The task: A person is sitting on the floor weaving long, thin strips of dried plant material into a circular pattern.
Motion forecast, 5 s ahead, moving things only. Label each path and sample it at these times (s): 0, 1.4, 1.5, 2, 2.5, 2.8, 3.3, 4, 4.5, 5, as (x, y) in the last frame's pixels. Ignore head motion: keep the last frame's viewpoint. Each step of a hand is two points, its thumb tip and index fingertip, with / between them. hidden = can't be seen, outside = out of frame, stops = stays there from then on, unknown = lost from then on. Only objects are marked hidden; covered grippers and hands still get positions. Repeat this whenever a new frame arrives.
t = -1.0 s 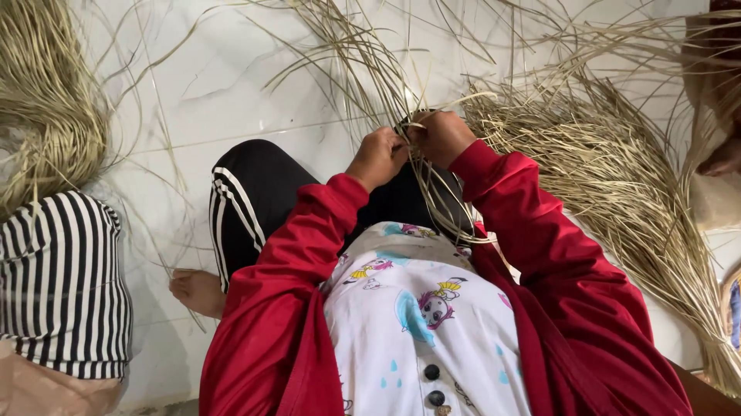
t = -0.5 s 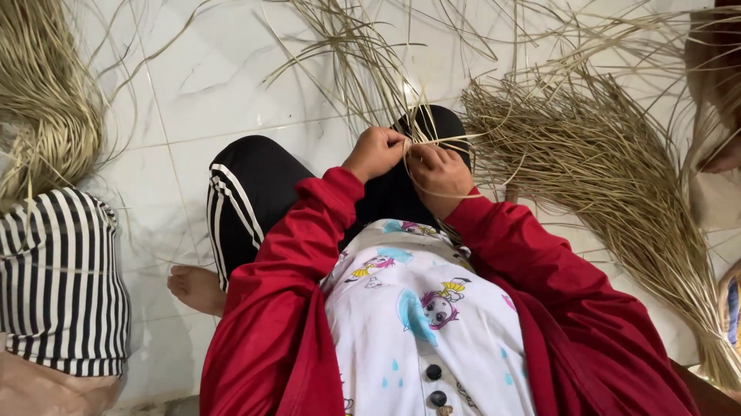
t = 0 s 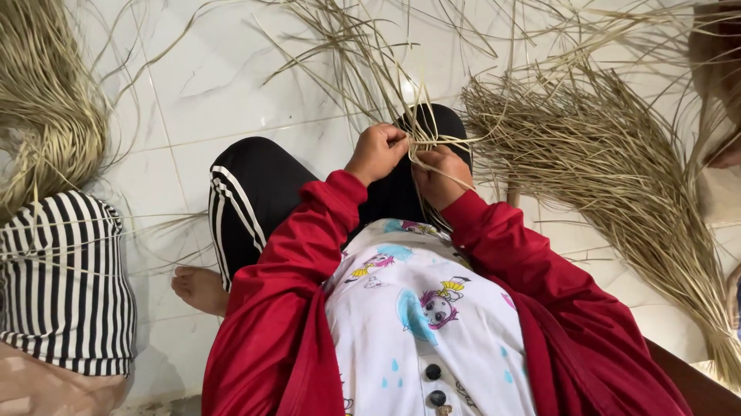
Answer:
left hand: (407, 144)/(407, 140) (414, 149)/(409, 152) (413, 148)/(410, 151) (414, 149)/(411, 148) (414, 151)/(413, 149) (415, 151)/(412, 146) (418, 153)/(416, 152) (420, 146)/(412, 152) (418, 148)/(416, 147) (417, 146)/(414, 146)
right hand: (417, 165)/(415, 161) (421, 140)/(432, 149) (422, 143)/(431, 151) (420, 143)/(420, 136) (418, 171)/(419, 171) (415, 165)/(415, 166) (408, 136)/(417, 139) (425, 145)/(428, 149) (425, 175)/(430, 170) (428, 164)/(426, 156)

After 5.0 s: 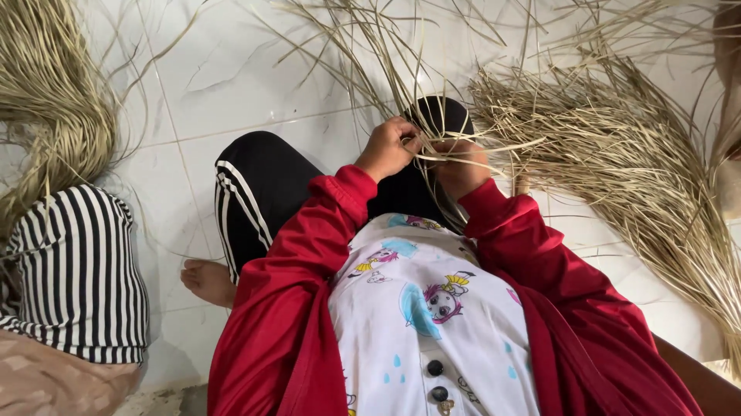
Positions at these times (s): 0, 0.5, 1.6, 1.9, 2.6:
left hand: (422, 139)/(418, 139) (422, 138)/(421, 138) (427, 143)/(407, 150) (426, 150)/(410, 150) (420, 147)/(422, 145)
right hand: (434, 158)/(431, 150) (433, 158)/(435, 152) (427, 145)/(438, 147) (425, 144)/(435, 136) (433, 175)/(429, 171)

